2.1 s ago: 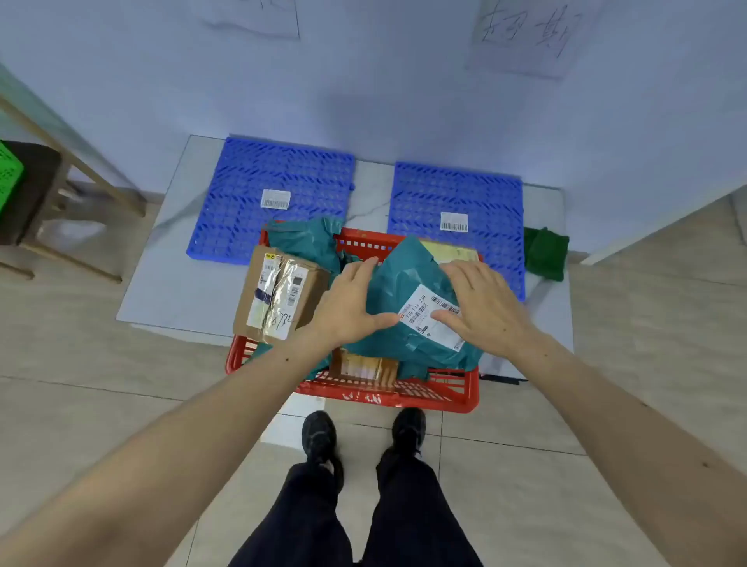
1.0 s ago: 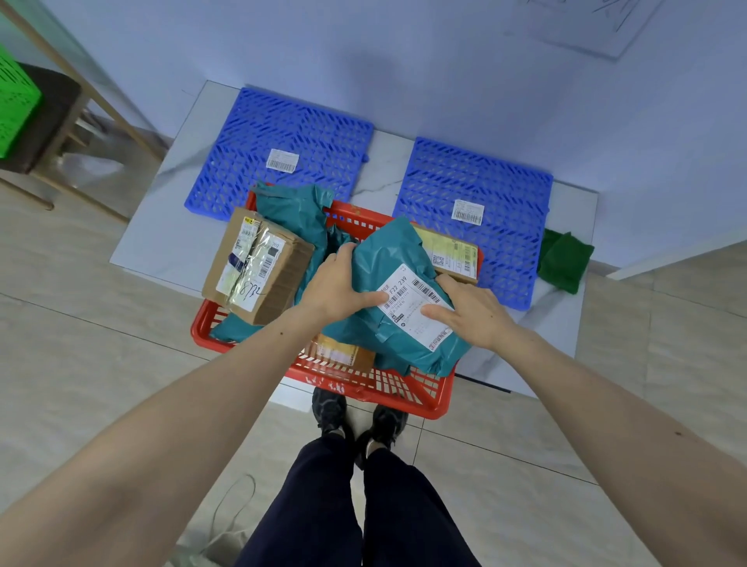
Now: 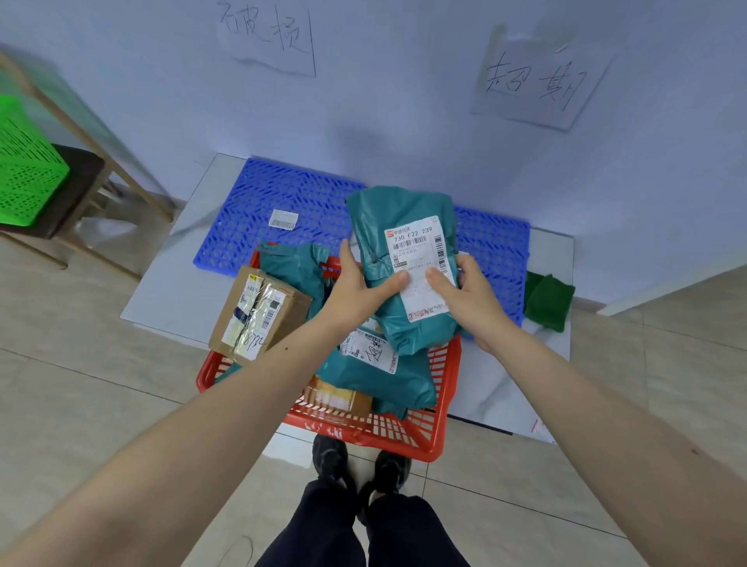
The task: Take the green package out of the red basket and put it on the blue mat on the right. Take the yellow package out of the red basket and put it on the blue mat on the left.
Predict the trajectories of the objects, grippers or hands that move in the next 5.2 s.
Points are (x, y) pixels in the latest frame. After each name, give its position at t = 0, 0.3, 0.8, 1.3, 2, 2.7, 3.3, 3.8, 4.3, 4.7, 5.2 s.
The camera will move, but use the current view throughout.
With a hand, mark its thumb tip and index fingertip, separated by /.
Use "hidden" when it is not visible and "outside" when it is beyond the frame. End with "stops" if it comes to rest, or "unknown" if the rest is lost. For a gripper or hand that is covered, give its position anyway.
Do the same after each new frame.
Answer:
small green mailer bag: (407, 265) (407, 262) (411, 238) (427, 207) (426, 242) (425, 234) (427, 220) stops
yellow-labelled small box: (428, 304) (428, 304) (428, 304) (428, 304) (428, 304) (428, 304) (428, 304) (428, 304) (422, 309) (418, 309) (412, 304)
left hand: (403, 275)/(359, 236) (409, 268)/(382, 240) (407, 233)/(389, 208) (416, 186)/(399, 175) (420, 221)/(408, 217) (417, 213)/(399, 215) (421, 199)/(405, 193) (409, 254)/(398, 249) (407, 297)/(396, 294) (403, 294)/(375, 286) (387, 298)/(351, 287)
right hand: (427, 269)/(437, 262) (430, 262)/(439, 256) (429, 229)/(437, 230) (447, 184)/(451, 194) (436, 223)/(445, 225) (432, 211)/(450, 226) (433, 212)/(451, 210) (425, 270)/(452, 266) (433, 310)/(453, 325) (431, 304)/(452, 312) (430, 309)/(444, 293)

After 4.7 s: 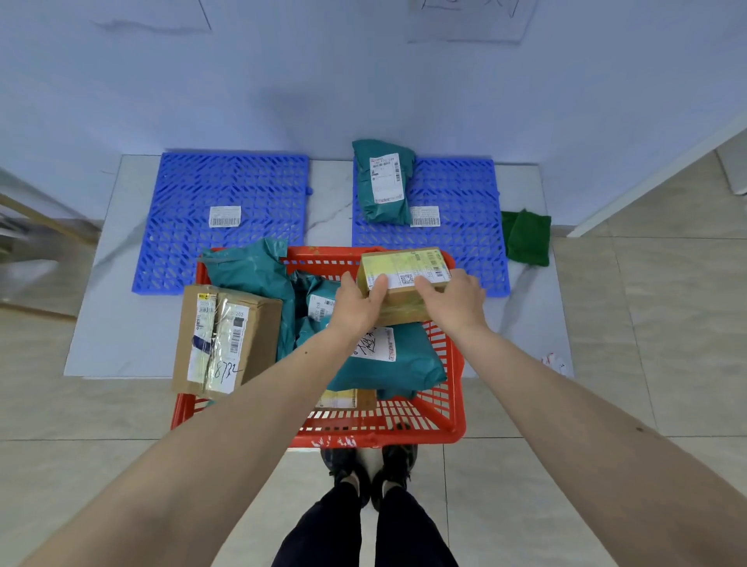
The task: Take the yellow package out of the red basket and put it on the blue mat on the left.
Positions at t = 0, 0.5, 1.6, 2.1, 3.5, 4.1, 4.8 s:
yellow-labelled small box: (404, 283) (398, 280) (387, 259) (365, 255) (121, 207) (88, 175) (163, 160)
left hand: (385, 273)/(350, 269) (369, 284)/(324, 280) (380, 271)/(353, 256) (357, 271)/(340, 256) (72, 210)/(82, 204) (41, 171)/(63, 178) (148, 165)/(152, 166)
right hand: (418, 276)/(442, 277) (421, 282)/(432, 261) (397, 259)/(409, 231) (379, 259)/(385, 227) (105, 200)/(137, 177) (73, 172)/(102, 158) (159, 161)/(178, 162)

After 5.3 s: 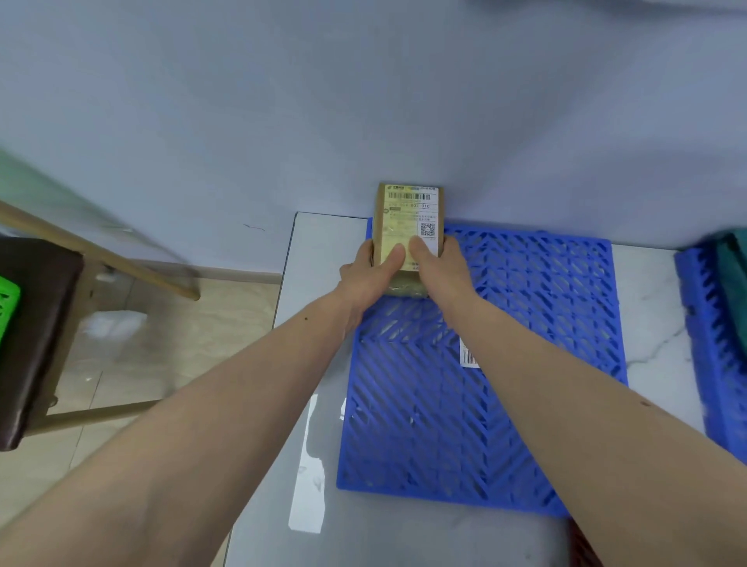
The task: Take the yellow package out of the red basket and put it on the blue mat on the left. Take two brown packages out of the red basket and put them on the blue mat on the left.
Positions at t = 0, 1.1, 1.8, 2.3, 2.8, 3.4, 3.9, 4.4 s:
left hand: (411, 246)/(395, 244) (450, 315)/(429, 307) outside unknown
right hand: (414, 238)/(424, 237) (540, 315)/(536, 295) unknown

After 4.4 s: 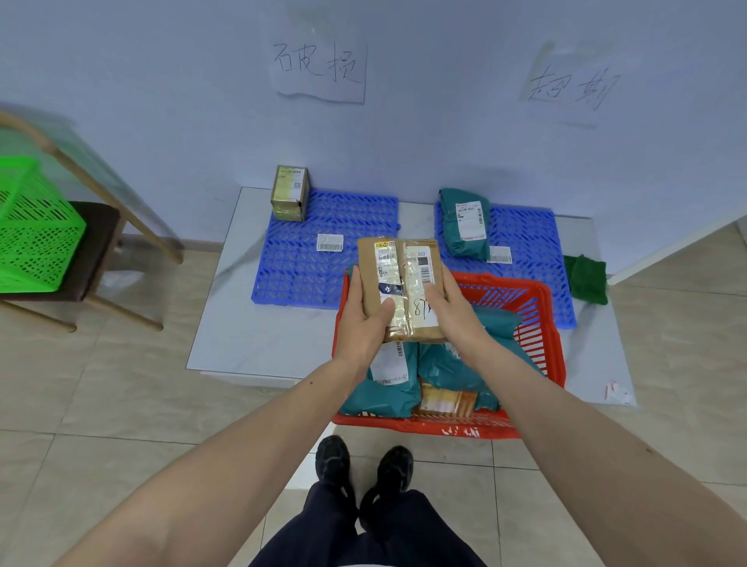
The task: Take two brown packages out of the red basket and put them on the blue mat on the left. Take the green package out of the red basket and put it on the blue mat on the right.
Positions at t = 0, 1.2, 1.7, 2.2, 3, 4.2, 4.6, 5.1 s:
brown taped cardboard box: (403, 289) (315, 252) (308, 218) (325, 204) stops
left hand: (390, 303)/(359, 266) (289, 258)/(266, 225) (286, 225)/(270, 192) (308, 205)/(293, 178) (317, 200)/(303, 178) (341, 262)/(338, 254) (375, 303)/(366, 293) (392, 320)/(378, 309)
right hand: (427, 282)/(428, 255) (326, 246)/(332, 225) (316, 205)/(324, 203) (331, 198)/(337, 201) (341, 194)/(349, 201) (364, 258)/(368, 258) (418, 306)/(421, 305) (436, 317)/(438, 318)

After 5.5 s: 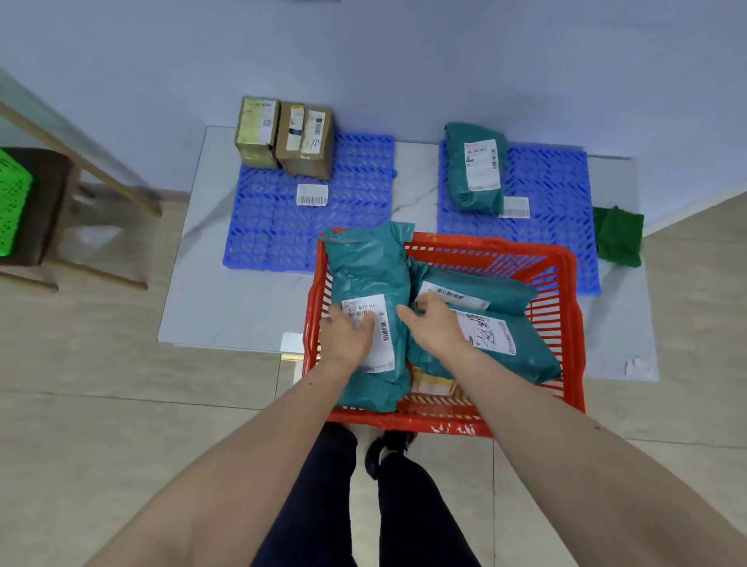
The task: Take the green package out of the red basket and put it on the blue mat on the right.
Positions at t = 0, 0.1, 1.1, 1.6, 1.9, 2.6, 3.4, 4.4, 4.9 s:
long green mailer bag: (371, 318) (370, 319) (376, 313) (413, 286) (427, 279) (510, 276) (619, 195) (546, 193) (543, 197)
left hand: (370, 313)/(343, 307) (367, 312)/(338, 310) (357, 292)/(354, 300) (396, 249)/(376, 260) (411, 244)/(388, 251) (507, 237)/(469, 246) (613, 159)/(573, 172) (548, 188)/(520, 169) (547, 190)/(522, 174)
right hand: (397, 305)/(415, 299) (392, 305)/(410, 299) (405, 279)/(404, 287) (450, 243)/(444, 250) (468, 234)/(462, 243) (544, 228)/(544, 238) (650, 148)/(647, 159) (557, 171)/(559, 179) (555, 177)/(562, 184)

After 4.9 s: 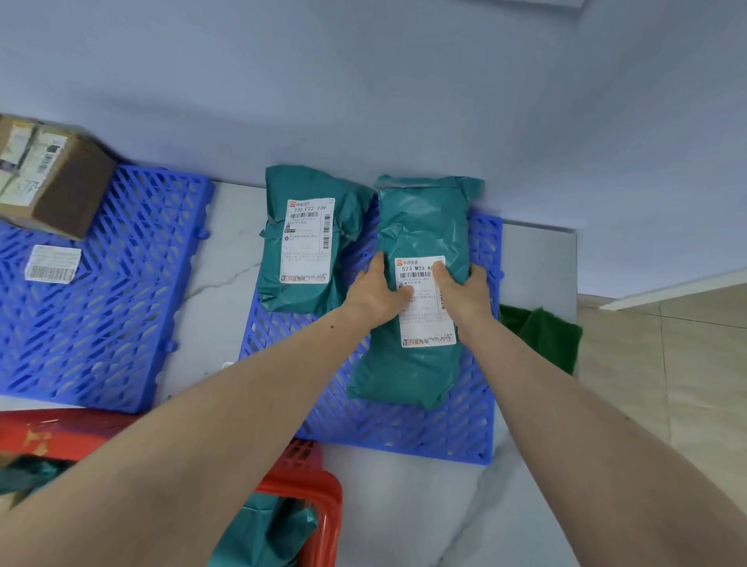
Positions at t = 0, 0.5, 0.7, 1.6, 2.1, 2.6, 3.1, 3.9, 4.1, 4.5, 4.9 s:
left hand: (413, 288)/(386, 253) (404, 293)/(377, 274) (393, 297)/(362, 277) (26, 538)/(47, 485) outside outside outside outside outside unknown
right hand: (435, 262)/(454, 270) (447, 285)/(476, 284) (436, 290)/(462, 283) (163, 495)/(207, 442) outside outside outside outside outside outside outside

